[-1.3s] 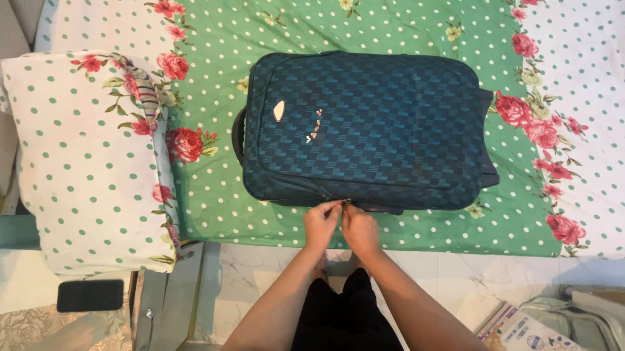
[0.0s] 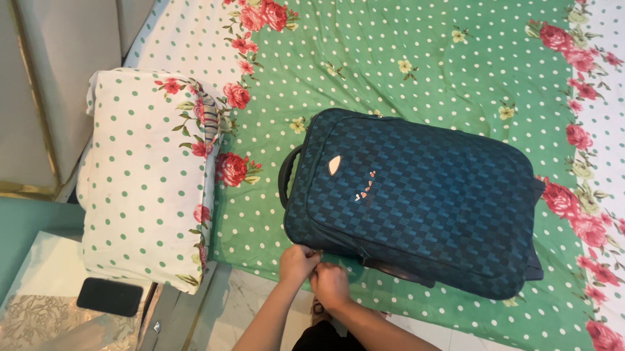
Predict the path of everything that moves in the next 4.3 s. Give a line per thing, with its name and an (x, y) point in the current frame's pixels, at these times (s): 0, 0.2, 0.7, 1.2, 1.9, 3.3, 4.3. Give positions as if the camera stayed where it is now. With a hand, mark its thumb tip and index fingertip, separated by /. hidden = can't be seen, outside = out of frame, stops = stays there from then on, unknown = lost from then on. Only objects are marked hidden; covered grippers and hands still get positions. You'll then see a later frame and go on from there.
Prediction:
dark blue checkered suitcase: (412, 200) (412, 201) (413, 201) (412, 199) (413, 195) (419, 186) (418, 185)
left hand: (319, 255)/(313, 257) (304, 254)/(300, 256) (271, 235)/(272, 230) (272, 212)/(268, 209) (282, 206)/(281, 203) (314, 150)/(310, 147) (288, 189)/(289, 181)
right hand: (311, 270)/(316, 272) (304, 271)/(308, 268) (303, 226)/(304, 194) (315, 222)/(317, 200) (381, 121)/(393, 111) (363, 97)/(367, 96) (302, 174)/(304, 173)

